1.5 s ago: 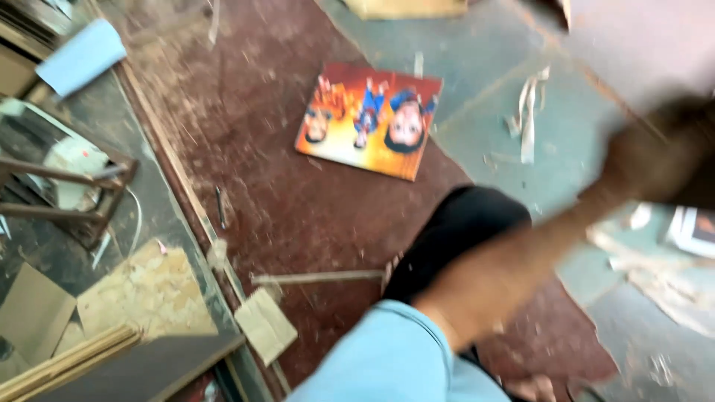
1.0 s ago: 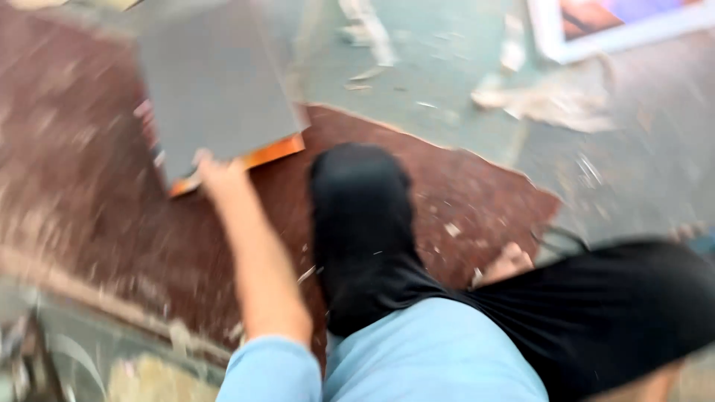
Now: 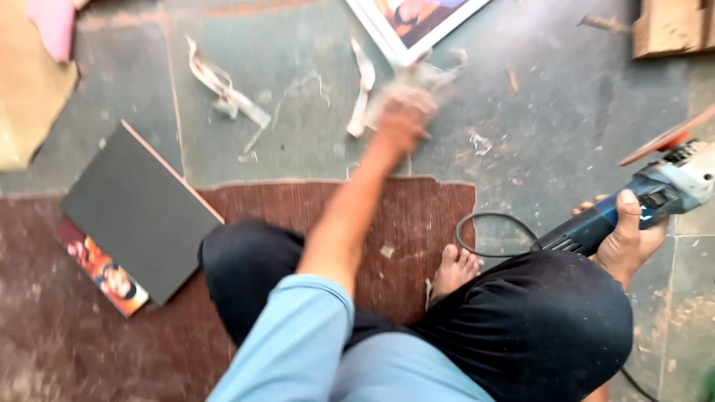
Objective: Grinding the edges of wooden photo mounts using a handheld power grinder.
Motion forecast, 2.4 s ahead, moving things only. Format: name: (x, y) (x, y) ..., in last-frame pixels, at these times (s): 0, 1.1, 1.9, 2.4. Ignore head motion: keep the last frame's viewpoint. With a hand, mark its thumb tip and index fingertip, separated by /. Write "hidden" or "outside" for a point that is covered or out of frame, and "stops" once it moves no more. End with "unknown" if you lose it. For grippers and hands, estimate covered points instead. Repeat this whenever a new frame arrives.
white-bordered family photo mount: (413, 20) outside outside (435, 137)
blue angle grinder with orange disc: (639, 201) (647, 209) (669, 240) (633, 190)
bunch of whitish trimmed strips: (411, 87) (230, 97) stops
left hand: (412, 112)/(423, 90) (432, 46)/(426, 55) (312, 29)/(312, 24) (351, 98)/(349, 79)
right hand: (624, 200)/(648, 188) (636, 211)/(653, 203) (638, 239)/(668, 230) (586, 206)/(659, 180)

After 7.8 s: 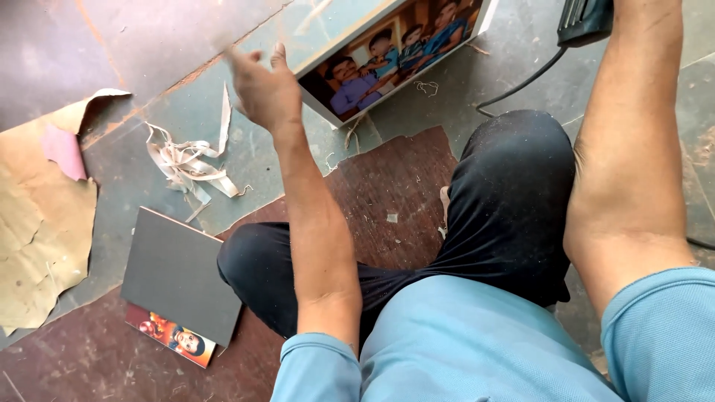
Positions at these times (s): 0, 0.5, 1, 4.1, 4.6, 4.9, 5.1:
white-bordered family photo mount: (391, 56) (448, 36) (452, 26) (441, 17) (466, 8) hidden hidden
left hand: (288, 51)/(283, 36) (407, 18)/(400, 22) (400, 7)/(403, 0) (392, 3)/(394, 19) outside unknown

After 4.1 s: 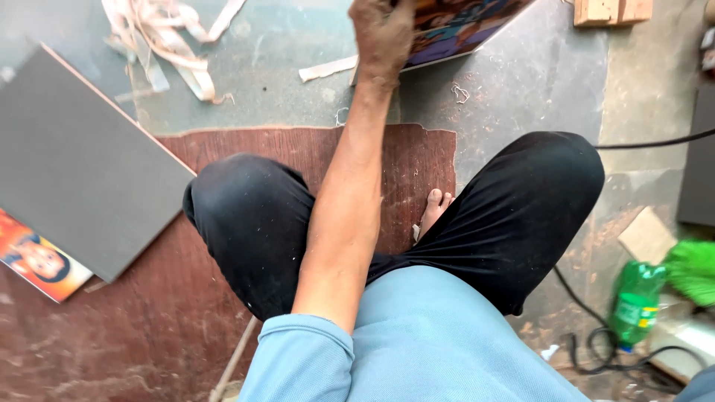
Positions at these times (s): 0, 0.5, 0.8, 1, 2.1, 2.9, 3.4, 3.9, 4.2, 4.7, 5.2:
white-bordered family photo mount: (460, 28) (502, 35) hidden hidden (443, 29) (440, 41) (459, 44) (449, 52) (450, 45) (474, 46) (521, 38)
blue angle grinder with orange disc: hidden (642, 157) (619, 209) (647, 206) outside (683, 31) (608, 25) (489, 15) (585, 12) (693, 74) (604, 182)
left hand: outside/(408, 6) outside unknown

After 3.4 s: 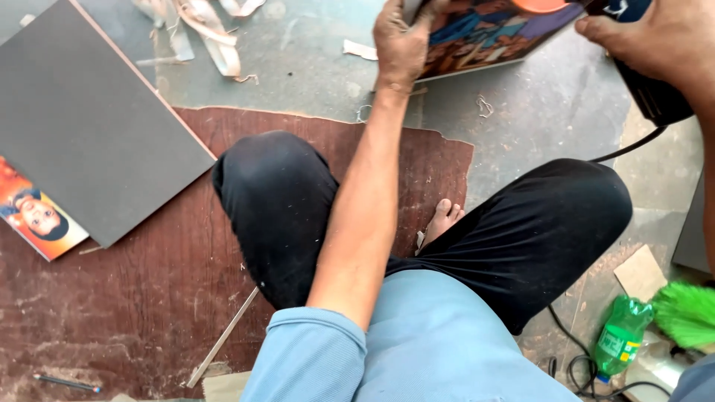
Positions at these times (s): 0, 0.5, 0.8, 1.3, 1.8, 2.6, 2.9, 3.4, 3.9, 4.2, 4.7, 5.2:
white-bordered family photo mount: (483, 36) (470, 44) (473, 36) (498, 40) (545, 42) (528, 45) (512, 41) (499, 30) outside outside outside hidden
blue angle grinder with orange disc: (637, 39) (523, 4) (616, 22) (706, 105) (603, 203) (621, 211) (614, 212) (613, 206) (683, 200) outside outside outside
left hand: outside (443, 6)/outside (443, 10)/outside (440, 23)/(434, 20) (572, 12)/(554, 14) (600, 9)/(578, 9) (588, 0)/(562, 4) (590, 18)/(566, 5) outside outside outside unknown
right hand: (588, 27)/(632, 13) (494, 28)/outside (579, 36)/(617, 5) (664, 71)/(692, 68) (599, 195)/(610, 189) (622, 202)/(619, 201) (617, 203)/(613, 203) (615, 197)/(608, 198) (703, 184)/(699, 179) outside/(711, 90) outside outside

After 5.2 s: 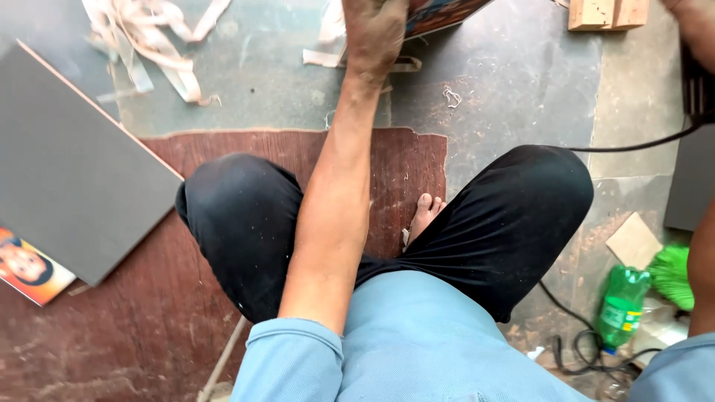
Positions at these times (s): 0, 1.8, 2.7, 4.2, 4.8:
white-bordered family photo mount: hidden (416, 34) (463, 73) (484, 38) (555, 3)
blue angle grinder with orange disc: (699, 78) hidden (598, 197) (593, 112) (615, 195)

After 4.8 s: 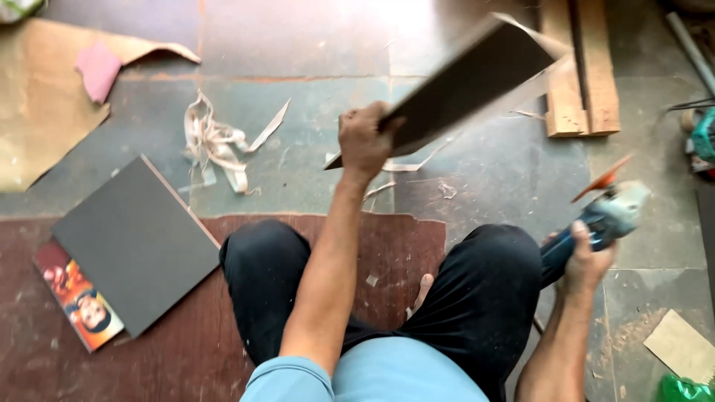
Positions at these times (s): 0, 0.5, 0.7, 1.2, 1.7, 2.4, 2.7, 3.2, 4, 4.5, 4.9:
white-bordered family photo mount: (460, 89) (413, 124) (411, 141) (429, 107) (408, 108) (408, 110) (387, 109) (409, 104) (474, 78) (440, 91) (453, 65)
blue angle grinder with orange disc: (592, 229) (507, 111) (436, 105) (580, 130) (541, 178) (473, 89) (436, 73) (526, 132) (599, 155) (488, 53) (573, 114)
left hand: (407, 115)/(396, 121) (387, 106)/(383, 103) (380, 108)/(381, 103) (380, 104)/(375, 101) (478, 75)/(473, 76) (374, 89)/(366, 74) (357, 91)/(357, 87) (346, 113)/(339, 109) (429, 62)/(422, 62) (422, 58)/(424, 47) (418, 56)/(412, 47)
right hand: (573, 225)/(593, 217) (494, 142)/(544, 107) (424, 146)/(464, 101) (560, 111)/(603, 98) (520, 184)/(541, 175) (462, 116)/(499, 86) (428, 103)/(462, 62) (517, 94)/(542, 84) (591, 143)/(609, 138) (476, 81)/(520, 35) (561, 73)/(592, 76)

